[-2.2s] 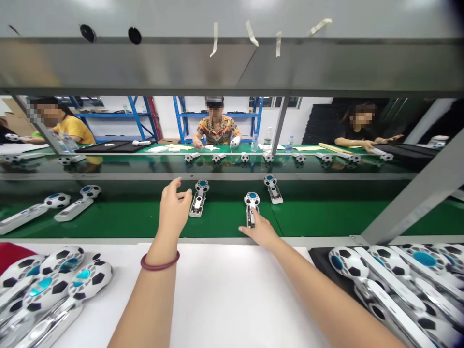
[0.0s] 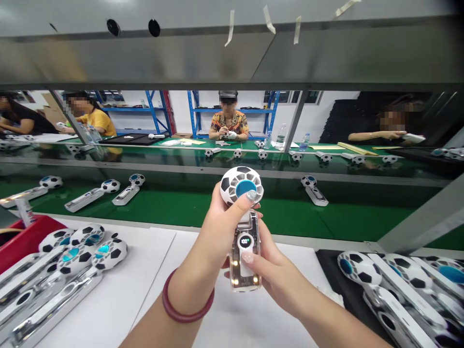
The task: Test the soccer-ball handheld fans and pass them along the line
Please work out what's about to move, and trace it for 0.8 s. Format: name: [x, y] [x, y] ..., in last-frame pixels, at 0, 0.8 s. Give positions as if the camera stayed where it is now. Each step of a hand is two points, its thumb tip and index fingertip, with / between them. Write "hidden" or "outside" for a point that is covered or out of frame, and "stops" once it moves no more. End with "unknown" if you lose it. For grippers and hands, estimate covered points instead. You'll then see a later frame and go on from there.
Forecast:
left hand: [253, 190]/[241, 186] [249, 189]/[239, 170]
right hand: [242, 247]/[245, 211] [245, 254]/[241, 224]

